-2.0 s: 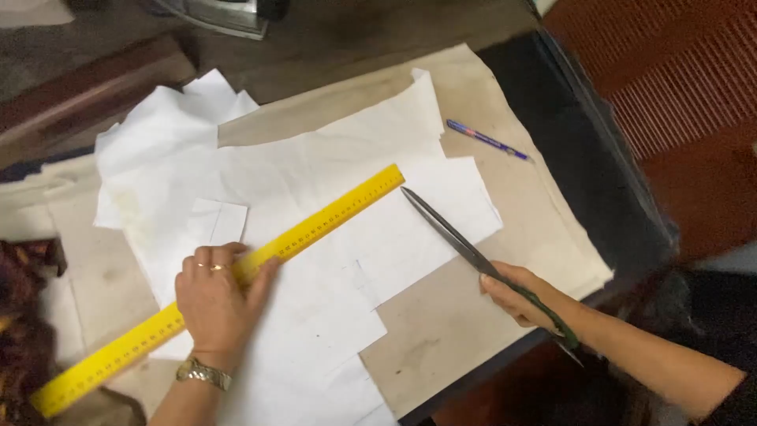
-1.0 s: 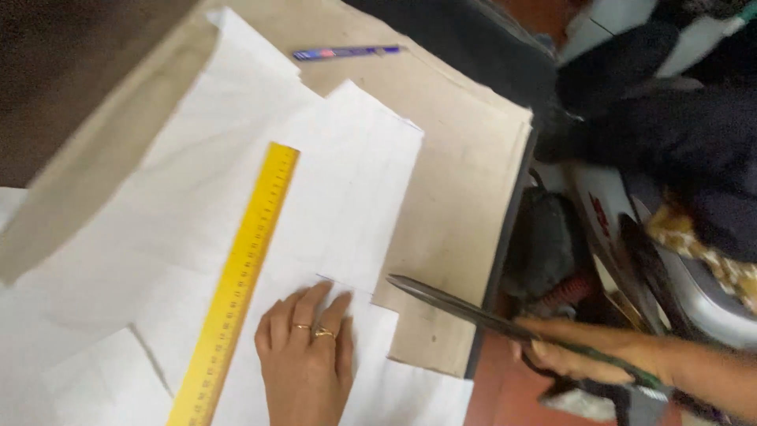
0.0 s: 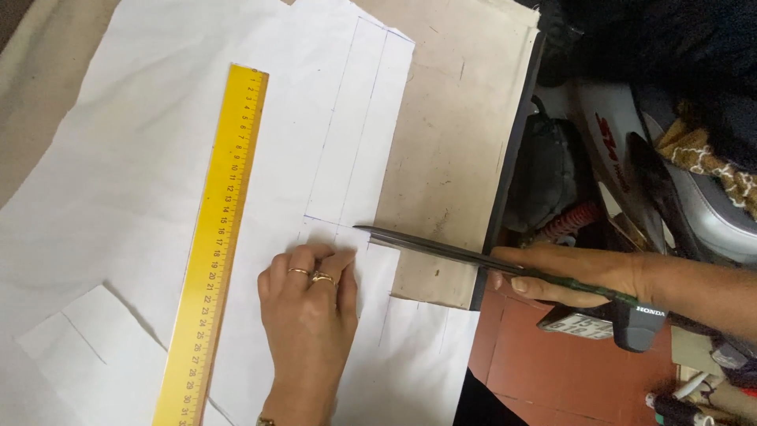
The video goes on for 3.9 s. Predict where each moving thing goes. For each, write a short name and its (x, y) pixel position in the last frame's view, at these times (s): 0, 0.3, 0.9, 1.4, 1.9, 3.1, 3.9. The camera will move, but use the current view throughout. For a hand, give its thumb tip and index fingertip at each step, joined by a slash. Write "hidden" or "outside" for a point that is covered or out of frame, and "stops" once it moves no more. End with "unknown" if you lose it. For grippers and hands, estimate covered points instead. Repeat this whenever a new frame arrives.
large green-handled scissors: (497, 264) (495, 265) (482, 262) (484, 259) (485, 260) (464, 253) (456, 250)
right hand: (514, 288)/(500, 297) (509, 289)/(504, 299) (497, 286)/(497, 297) (492, 281)/(487, 296) (488, 280)/(506, 296) (470, 273)/(455, 289) (457, 268)/(466, 286)

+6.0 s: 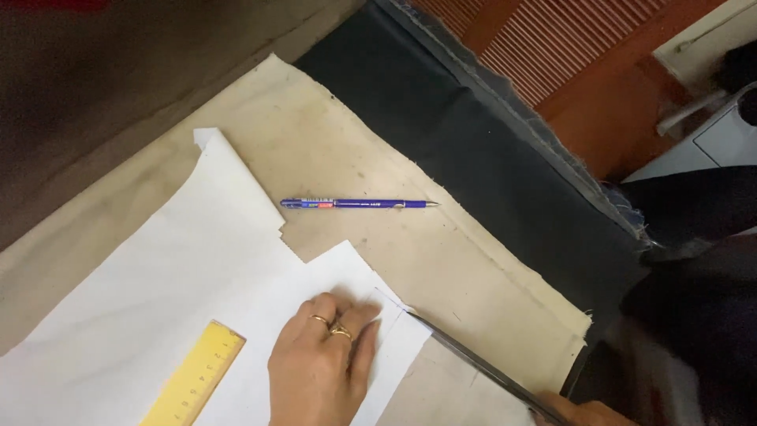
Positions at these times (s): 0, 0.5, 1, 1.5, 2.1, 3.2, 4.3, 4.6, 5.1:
large green-handled scissors: hidden hidden (538, 408) (546, 420) (552, 424) (540, 414) (521, 396) (520, 397) (523, 406)
left hand: (369, 319)/(374, 306) (367, 322)/(369, 308) (362, 327)/(368, 313) (372, 338)/(377, 317) (380, 335)/(374, 310) (378, 334)/(373, 310) (379, 336)/(365, 331) (378, 335)/(366, 328) (379, 336)/(365, 303)

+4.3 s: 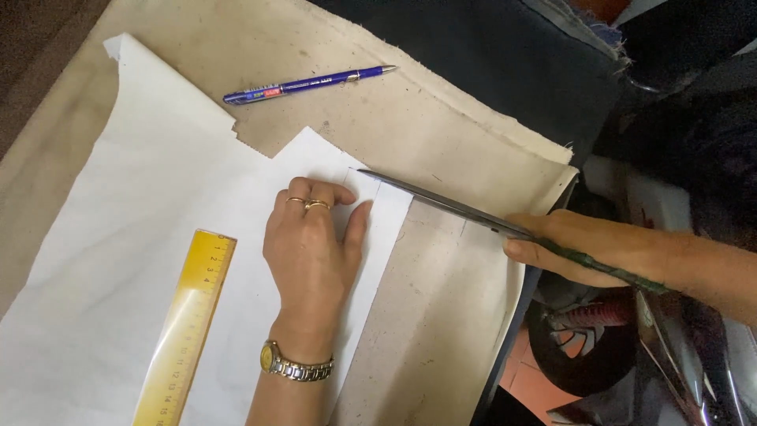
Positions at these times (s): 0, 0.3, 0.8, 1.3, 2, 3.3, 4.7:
large green-handled scissors: (509, 227) (509, 230) (511, 233) (508, 230) (501, 229) (467, 17) (412, 41)
left hand: (362, 203)/(347, 200) (362, 202)/(347, 198) (362, 203)/(340, 175) (362, 202)/(342, 198) (362, 204)/(345, 199) (363, 198)/(349, 181) (427, 202)/(392, 187)
right hand: (507, 248)/(517, 263) (506, 250)/(521, 265) (506, 247)/(490, 267) (503, 247)/(499, 271) (494, 244)/(527, 264) (497, 27)/(505, 16) (444, 35)/(452, 31)

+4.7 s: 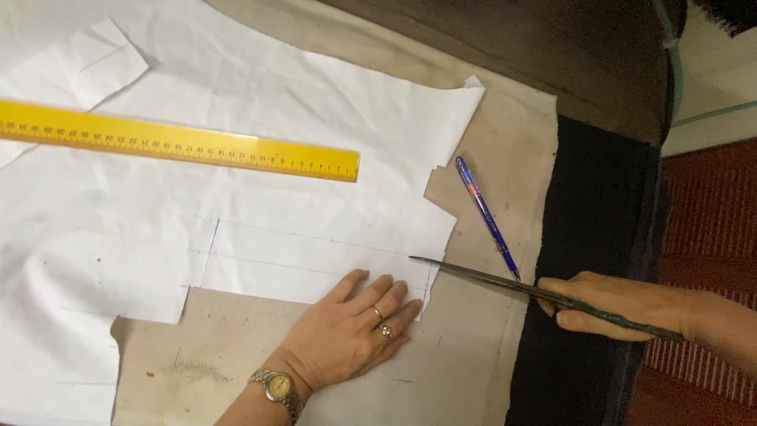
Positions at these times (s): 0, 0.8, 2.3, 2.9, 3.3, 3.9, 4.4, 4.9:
large green-handled scissors: (538, 292) (545, 286) (549, 287) (529, 284) (527, 282) (513, 280) stops
left hand: (414, 337)/(420, 302) (412, 332)/(426, 301) (410, 333)/(425, 301) (408, 333)/(424, 302) (408, 334)/(423, 302) (365, 329)/(365, 291) stops
right hand: (553, 318)/(557, 325) (554, 309)/(567, 320) (556, 312)/(576, 320) (528, 306)/(542, 315) (526, 306)/(541, 316) (511, 302)/(517, 317) (512, 300)/(525, 305) (511, 301)/(526, 302)

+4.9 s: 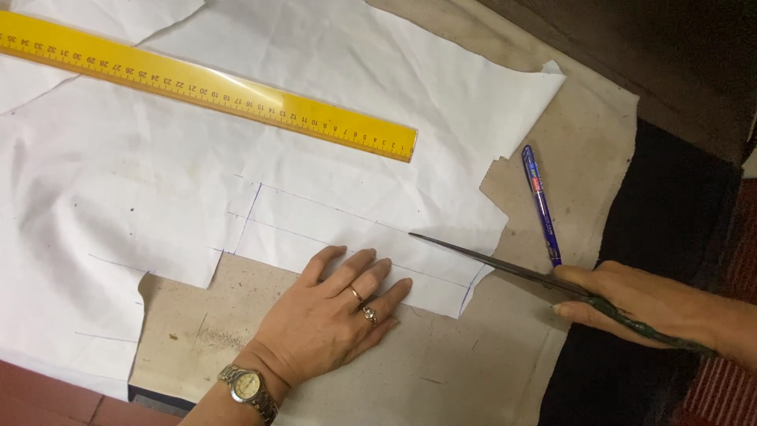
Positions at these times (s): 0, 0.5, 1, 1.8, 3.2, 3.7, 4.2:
large green-handled scissors: (558, 284) (549, 281) (541, 278) (525, 272) (502, 262) (503, 259) (484, 254)
blue ballpoint pen: (542, 208) (542, 207) (560, 200) stops
left hand: (401, 319)/(409, 283) (401, 318)/(407, 282) (401, 318)/(406, 283) (400, 316)/(402, 283) (341, 294)/(340, 259) stops
right hand: (554, 312)/(570, 316) (549, 305)/(534, 309) (537, 300)/(538, 311) (522, 297)/(527, 311) (495, 288)/(512, 298) (499, 284)/(508, 297) (474, 278)/(495, 289)

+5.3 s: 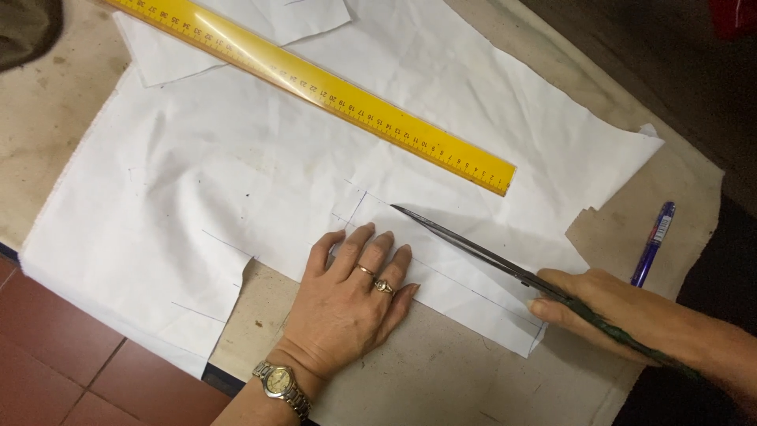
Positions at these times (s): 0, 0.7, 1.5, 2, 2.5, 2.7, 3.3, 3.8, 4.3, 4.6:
large green-handled scissors: (538, 284) (521, 273) (549, 290) (644, 351) (646, 344) (636, 343) (621, 308) (620, 298) (623, 304) (648, 329)
yellow ruler: (290, 72) (290, 72) (290, 72) (290, 72) (290, 72) (290, 72) (293, 83) outside outside outside
rectangular white fabric strip with pen lines: (441, 272) (441, 272) (441, 272) (444, 285) (462, 290) stops
left hand: (417, 284)/(406, 250) (416, 285)/(406, 248) (421, 285)/(411, 250) (539, 338)/(532, 306) (605, 319)/(603, 319) (659, 315)/(669, 276) (321, 110)/(323, 96) outside outside (219, 48)/outside
right hand: (531, 307)/(561, 319) (514, 297)/(541, 309) (542, 316)/(562, 318) (623, 369)/(626, 390) (628, 365)/(632, 385) (620, 363)/(608, 361) (589, 342)/(610, 349) (578, 346)/(607, 339) (587, 336)/(621, 347) (605, 346)/(646, 358)

